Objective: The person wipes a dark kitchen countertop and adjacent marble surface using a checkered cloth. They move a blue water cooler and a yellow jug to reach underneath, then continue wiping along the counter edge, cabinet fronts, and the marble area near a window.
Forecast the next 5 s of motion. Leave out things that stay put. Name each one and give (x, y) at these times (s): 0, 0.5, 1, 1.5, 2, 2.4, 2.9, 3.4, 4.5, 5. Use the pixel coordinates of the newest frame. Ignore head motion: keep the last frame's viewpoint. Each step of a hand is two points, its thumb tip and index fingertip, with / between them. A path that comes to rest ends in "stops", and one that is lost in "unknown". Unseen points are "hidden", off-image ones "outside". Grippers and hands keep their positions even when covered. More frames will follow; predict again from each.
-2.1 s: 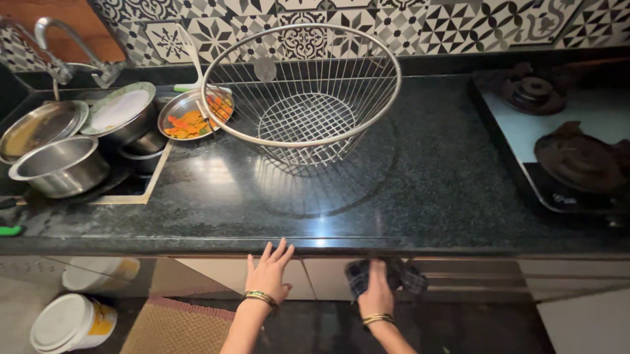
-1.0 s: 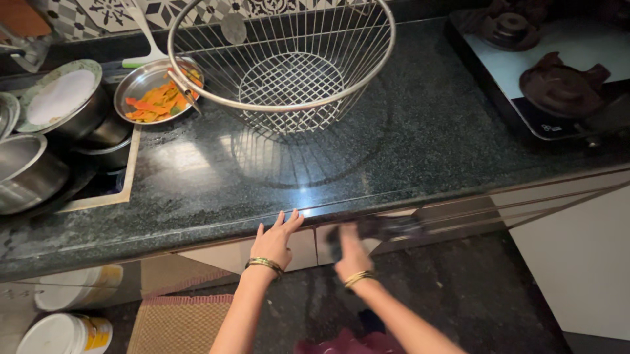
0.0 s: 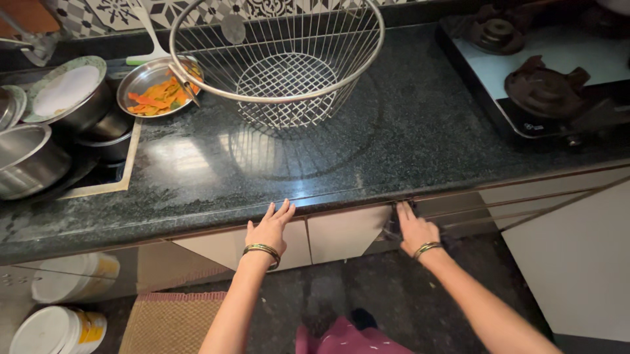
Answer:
dark checkered cloth: (408, 226) (330, 282) (301, 242) (280, 253) (291, 268) (284, 238) (287, 238) (291, 260) (285, 247) (286, 245)
white cabinet door: (250, 246) (250, 246) (250, 246) (249, 249) (252, 258) (246, 264) (242, 267) (236, 265) (210, 255) (210, 255)
left hand: (273, 241)/(294, 206) (272, 273)/(288, 238) (218, 286)/(217, 251) (204, 240)/(200, 236) (203, 258)/(211, 260) (207, 269)/(217, 272) (206, 273)/(217, 282) (207, 274)/(212, 267) (275, 252)/(255, 255) (274, 240)/(265, 250)
right hand: (410, 238)/(403, 203) (339, 259)/(340, 262) (297, 250)/(306, 224) (295, 264)/(286, 238) (303, 259)/(312, 246) (256, 258)/(247, 231) (273, 256)/(264, 229) (303, 249)/(301, 241) (290, 225)/(307, 229) (293, 223)/(299, 221)

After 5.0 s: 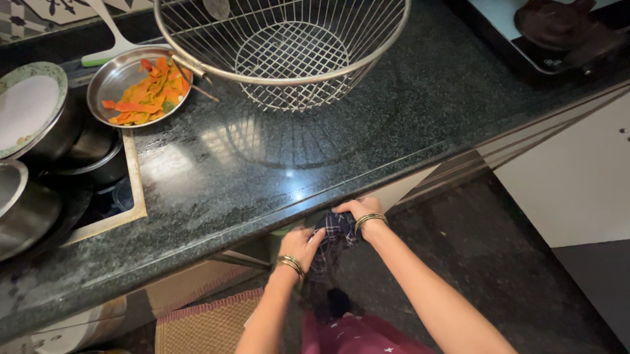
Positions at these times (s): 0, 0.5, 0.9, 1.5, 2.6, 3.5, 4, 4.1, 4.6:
dark checkered cloth: (335, 232) (334, 231) (335, 232) (332, 230) (289, 278) (268, 322) (347, 234) (347, 221) (251, 255)
white cabinet door: (301, 270) (301, 270) (301, 270) (301, 270) (303, 257) (280, 265) (276, 261) (275, 259) (284, 259)
left hand: (324, 231)/(312, 242) (314, 221)/(309, 229) (314, 221)/(309, 230) (307, 222)/(302, 226) (267, 271)/(259, 276) (240, 319)/(235, 321) (252, 268)/(241, 243) (251, 269)/(239, 242) (228, 322)/(216, 290)
right hand: (336, 208)/(340, 205) (351, 207)/(361, 207) (358, 201)/(365, 207) (350, 204)/(359, 208) (305, 252)/(315, 259) (279, 291)/(284, 298) (366, 221)/(359, 215) (357, 211)/(352, 203) (245, 255)/(260, 230)

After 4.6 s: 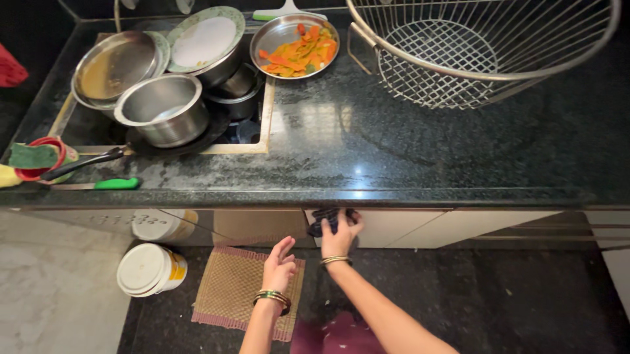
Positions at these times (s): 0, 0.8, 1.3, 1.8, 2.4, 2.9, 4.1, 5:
dark checkered cloth: (329, 221) (337, 226) (428, 226) (379, 224) (317, 228) (437, 221) (285, 262) (248, 224)
left hand: (292, 268)/(290, 238) (295, 258)/(294, 231) (325, 252)/(331, 226) (307, 260)/(312, 233) (273, 273)/(274, 247) (327, 257)/(333, 235) (250, 257)/(248, 250) (138, 225)/(144, 196)
right hand: (324, 219)/(343, 203) (314, 227)/(310, 203) (436, 232)/(437, 201) (398, 214)/(415, 199) (336, 233)/(326, 205) (423, 232)/(441, 206) (296, 248)/(298, 243) (213, 234)/(218, 209)

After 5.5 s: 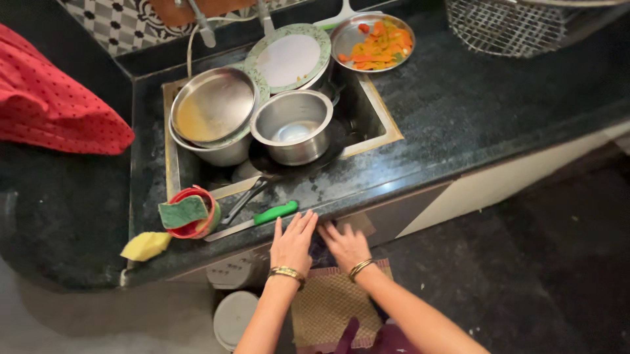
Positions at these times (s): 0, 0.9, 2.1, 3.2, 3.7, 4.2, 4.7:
dark checkered cloth: (327, 246) (334, 239) (341, 239) (467, 194) (427, 245) (429, 202) (336, 236)
left hand: (301, 249)/(314, 215) (297, 235)/(313, 213) (295, 246)/(310, 213) (299, 243)/(306, 215) (328, 244)/(332, 214) (313, 248)/(311, 217) (287, 276)/(285, 232)
right hand: (338, 245)/(323, 223) (350, 245)/(352, 213) (309, 256)/(314, 218) (436, 195)/(436, 177) (438, 234)/(442, 233) (444, 184)/(450, 182) (327, 233)/(336, 215)

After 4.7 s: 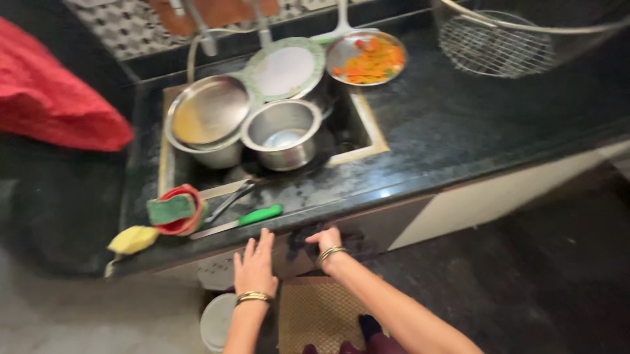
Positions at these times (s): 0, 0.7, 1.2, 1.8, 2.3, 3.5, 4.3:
dark checkered cloth: (323, 242) (283, 280) (189, 288) (196, 273) (181, 282) (240, 271) (207, 275)
left hand: (268, 277)/(269, 234) (182, 311)/(176, 284) (130, 288)/(140, 260) (142, 276)/(149, 260) (147, 278)/(152, 257) (145, 299)/(144, 261) (138, 301)/(141, 261)
right hand: (313, 239)/(324, 222) (269, 273)/(273, 269) (202, 280)/(215, 275) (213, 284)/(210, 271) (152, 299)/(155, 281) (289, 262)/(277, 236) (261, 276)/(239, 254)

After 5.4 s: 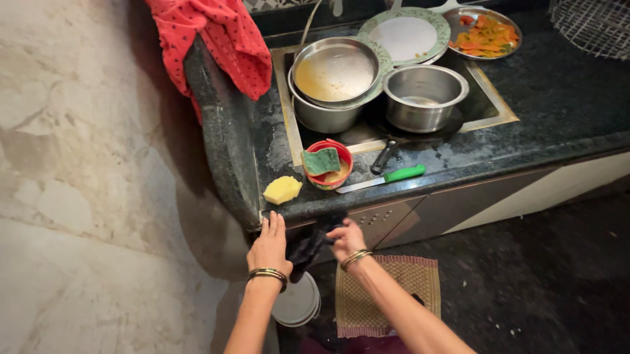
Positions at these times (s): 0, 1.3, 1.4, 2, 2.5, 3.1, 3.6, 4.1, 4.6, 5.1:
dark checkered cloth: (313, 242) (357, 231) (379, 229) (417, 246) (490, 330) outside outside outside outside hidden
left hand: (279, 260)/(277, 214) (277, 250)/(276, 216) (277, 254)/(276, 216) (280, 246)/(281, 213) (424, 331)/(434, 296) outside outside unknown
right hand: (330, 235)/(341, 219) (398, 227)/(385, 206) (418, 217)/(414, 196) (439, 235)/(439, 230) (606, 325)/(608, 323) outside outside outside unknown

